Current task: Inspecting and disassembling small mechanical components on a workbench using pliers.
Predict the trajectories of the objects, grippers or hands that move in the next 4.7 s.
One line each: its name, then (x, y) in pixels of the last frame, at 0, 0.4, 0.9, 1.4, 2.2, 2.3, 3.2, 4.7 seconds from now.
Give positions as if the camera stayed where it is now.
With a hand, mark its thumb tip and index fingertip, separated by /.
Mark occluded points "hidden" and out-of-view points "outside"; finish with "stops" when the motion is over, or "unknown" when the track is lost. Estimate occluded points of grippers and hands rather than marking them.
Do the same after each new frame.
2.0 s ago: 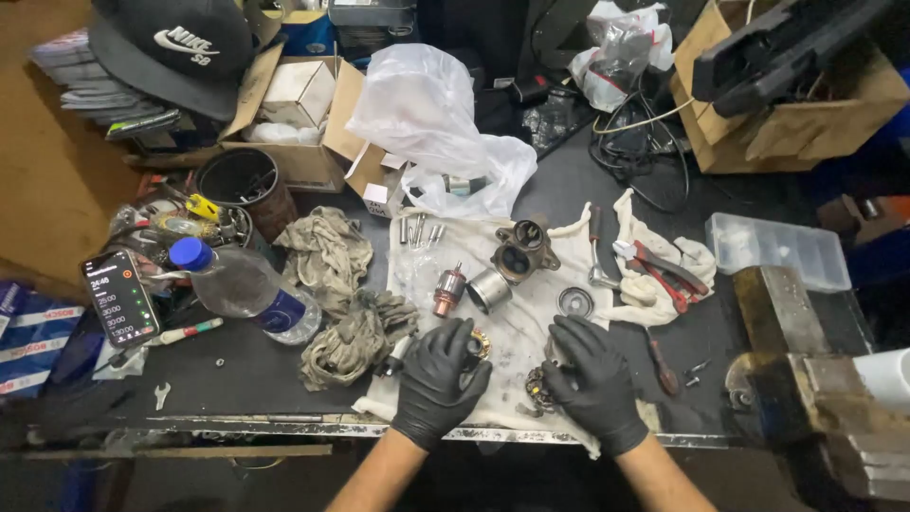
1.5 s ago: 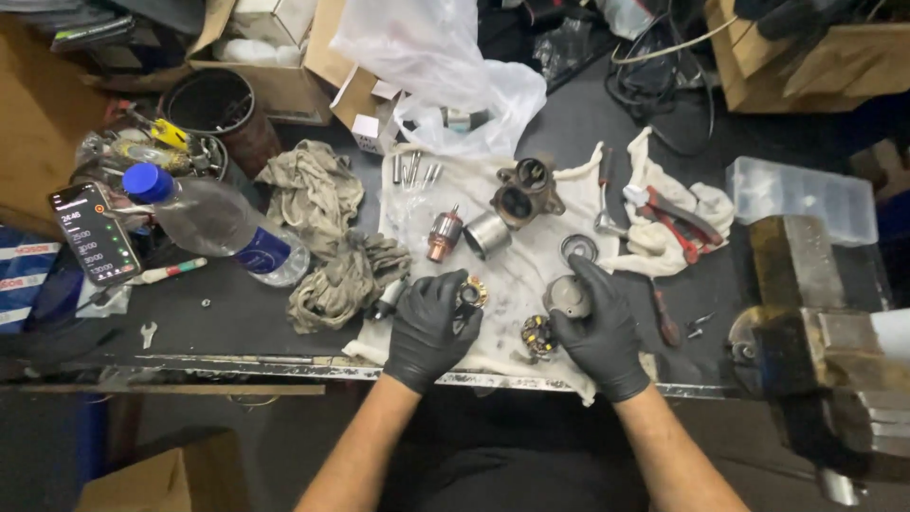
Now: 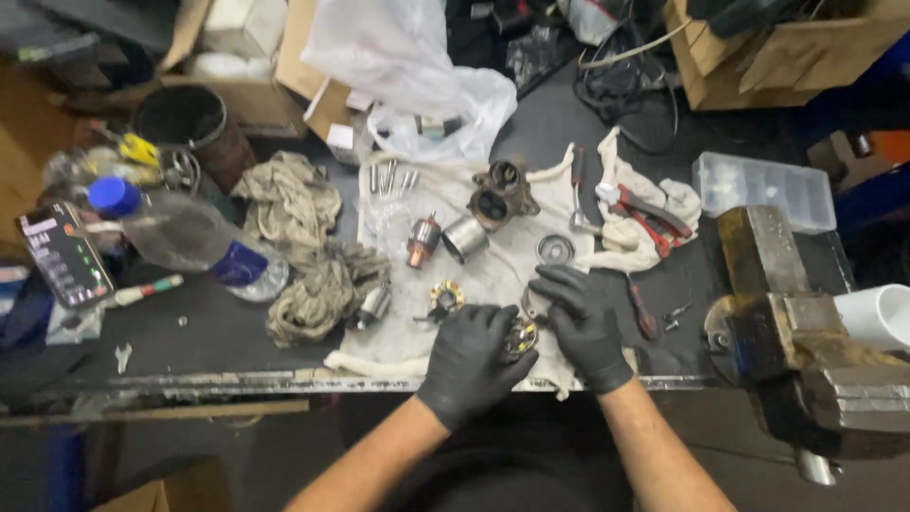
dark worn brush holder: (518, 337) (499, 306) (511, 308) (446, 174) (447, 155) stops
shiny brush holder with copper leads: (446, 297) (446, 297) (446, 297) (446, 297) (446, 297) (446, 297) (446, 297) (467, 303)
left hand: (532, 355)/(515, 310) (504, 331)/(504, 280) (512, 326)/(515, 259) (446, 192)/(455, 154) (470, 244)/(472, 204) (471, 297)/(466, 253) (439, 316)/(435, 313) (448, 305)/(442, 286)
right hand: (557, 307)/(530, 282) (508, 345)/(527, 283) (518, 329)/(525, 287) (519, 317)/(530, 273) (517, 311)/(546, 247) (515, 311)/(549, 243) (513, 313)/(544, 256) (563, 289)/(517, 259)

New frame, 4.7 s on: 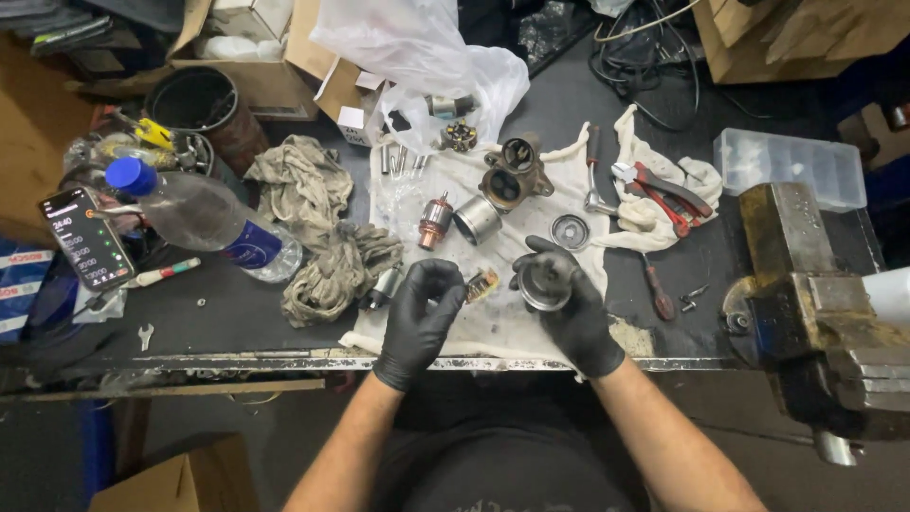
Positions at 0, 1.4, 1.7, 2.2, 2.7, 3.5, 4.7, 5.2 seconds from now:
shiny brush holder with copper leads: (481, 286) (488, 288) (504, 299) (513, 299) (519, 296) (514, 299) (512, 302) (526, 305)
grey metal motor end cap: (545, 282) (530, 301) (532, 302) (554, 293) (551, 296) (544, 300) stops
left hand: (462, 288)/(455, 268) (477, 288)/(477, 285) (483, 300)/(493, 295) (493, 306)/(503, 303) (496, 298)/(509, 292) (481, 297)/(497, 294) (503, 310)/(509, 286) (528, 311)/(528, 275)
right hand: (579, 271)/(531, 241) (509, 323)/(531, 273) (511, 326)/(533, 272) (584, 290)/(547, 251) (583, 304)/(543, 262) (559, 312)/(543, 265) (521, 324)/(530, 265) (549, 292)/(526, 251)

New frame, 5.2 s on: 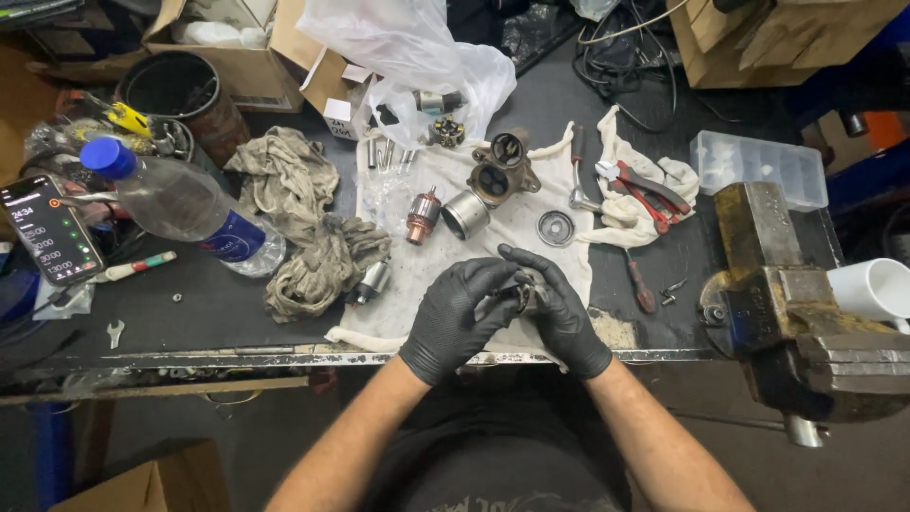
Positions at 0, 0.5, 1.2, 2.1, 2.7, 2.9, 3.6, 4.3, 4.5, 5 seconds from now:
shiny brush holder with copper leads: (518, 296) (530, 296) (533, 294) (541, 294) (522, 291) (519, 290) (502, 267) (479, 289) (477, 289) (467, 290)
left hand: (520, 301)/(519, 266) (517, 283)/(511, 273) (512, 280)/(509, 278) (522, 281)/(516, 277) (540, 307)/(512, 269) (540, 303)/(512, 269) (506, 276)/(487, 253) (487, 303)/(470, 271) (483, 303)/(468, 274) (469, 258)/(460, 235)
right hand: (540, 282)/(515, 243) (542, 268)/(513, 255) (557, 254)/(520, 263) (554, 259)/(519, 266) (543, 268)/(517, 246) (545, 269)/(521, 246) (560, 263)/(525, 256) (534, 306)/(517, 248) (522, 308)/(515, 248) (543, 271)/(552, 247)

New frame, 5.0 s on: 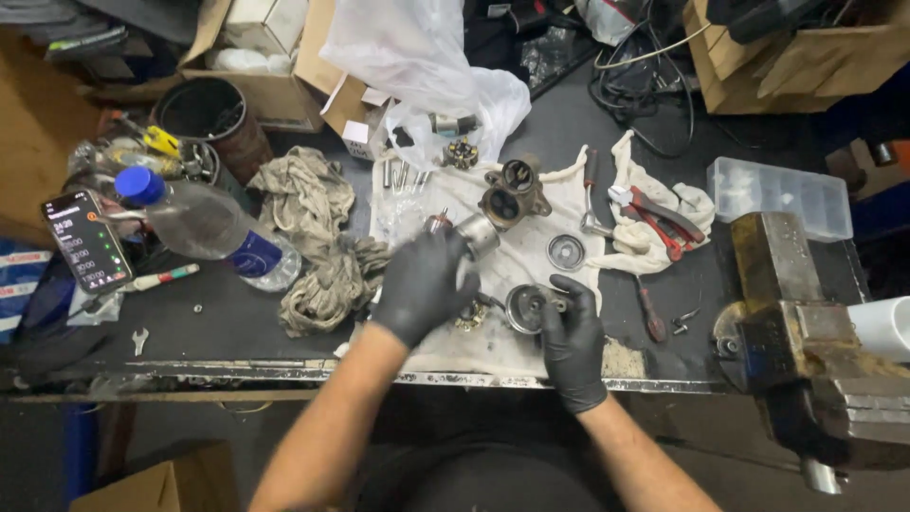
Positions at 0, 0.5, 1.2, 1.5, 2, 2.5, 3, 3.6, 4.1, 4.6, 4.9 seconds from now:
dark worn brush holder: (461, 154) (468, 143) (510, 336) (529, 331) (534, 331) (519, 326) (517, 317) (510, 324) (506, 332) (524, 338) (513, 327)
grey metal motor end cap: (529, 309) (544, 291) stops
left hand: (474, 281)/(465, 257) (460, 149)/(457, 146) (503, 325)/(502, 315) (480, 342)/(476, 292) (454, 315)/(458, 278) (445, 296)/(466, 295) (442, 292)/(464, 299) (431, 292)/(462, 290) (443, 297)/(464, 290) (449, 307)/(465, 292) (451, 303)/(468, 296)
right hand: (547, 295)/(557, 271) (552, 294)/(565, 263) (524, 335)/(514, 315) (551, 331)/(528, 307) (547, 346)/(526, 312) (530, 339)/(521, 312) (519, 334)/(521, 306) (522, 322)/(519, 300) (514, 335)/(522, 311) (520, 346)/(524, 324) (519, 321)/(519, 311)

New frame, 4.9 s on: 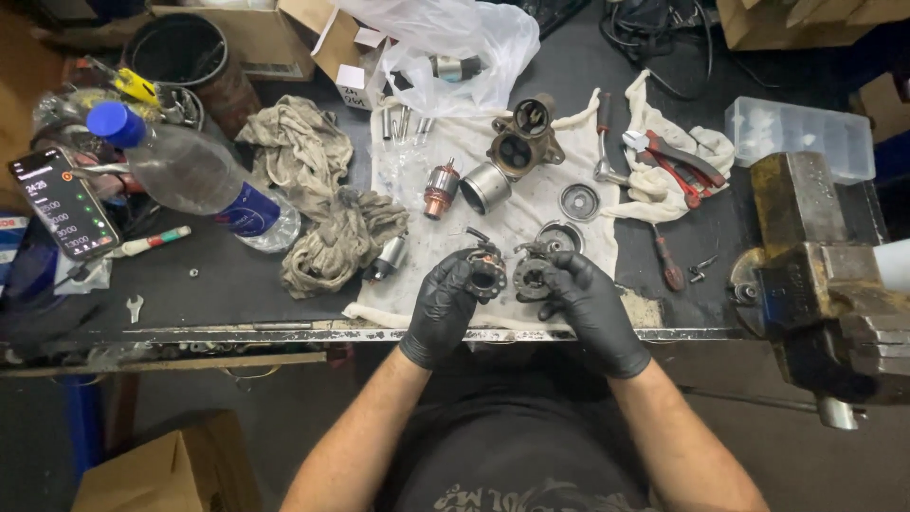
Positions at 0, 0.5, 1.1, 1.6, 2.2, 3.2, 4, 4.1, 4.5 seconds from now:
dark worn brush holder: (535, 277) (536, 269) (539, 274) (538, 272) (534, 271) (491, 242) stops
red and black cutting pliers: (670, 151) (670, 151) (670, 151) (670, 151) (670, 151) hidden (667, 153) (666, 151) (747, 110)
left hand: (470, 254)/(487, 247) (475, 261)/(495, 249) (484, 263)/(500, 256) (477, 257)/(499, 249) (477, 258)/(498, 247) (487, 255)/(493, 248) (500, 279)/(494, 277) stops
right hand: (542, 271)/(540, 261) (548, 267)/(542, 244) (557, 274)/(547, 250) (558, 273)/(545, 248) (553, 277)/(541, 248) (516, 265)/(522, 222) (646, 170)/(687, 160) (653, 163)/(691, 151) (776, 107)/(735, 106)

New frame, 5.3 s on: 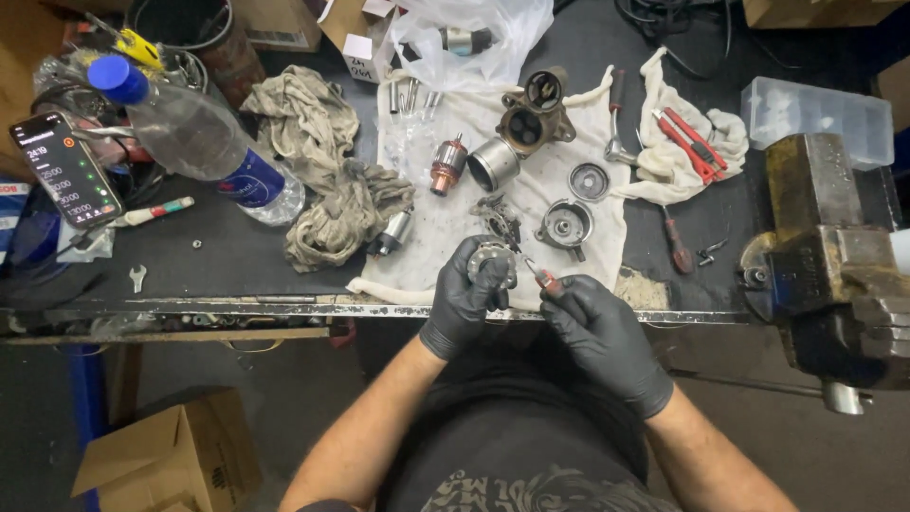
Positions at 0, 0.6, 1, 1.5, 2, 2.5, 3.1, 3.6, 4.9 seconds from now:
shiny brush holder with copper leads: (492, 267) (518, 299) (537, 319) (538, 317) (516, 282) (516, 283) (507, 281) (517, 268) (502, 256)
red and black cutting pliers: (559, 293) (576, 291) (589, 302) (589, 305) (568, 305) (563, 306) (550, 303) (559, 288) (553, 277)
left hand: (507, 257)/(506, 248) (549, 313)/(546, 279) (541, 332)/(558, 298) (563, 329)/(569, 287) (527, 278)/(523, 271) (540, 271)/(527, 260) (529, 274)/(519, 260) (535, 259)/(524, 242) (507, 236)/(512, 241)
right hand: (535, 310)/(547, 313) (559, 298)/(580, 290) (569, 286)/(585, 279) (566, 312)/(577, 287) (547, 320)/(553, 324) (538, 319)/(542, 314) (531, 327)/(546, 321) (520, 302)/(523, 277) (549, 315)/(533, 298)

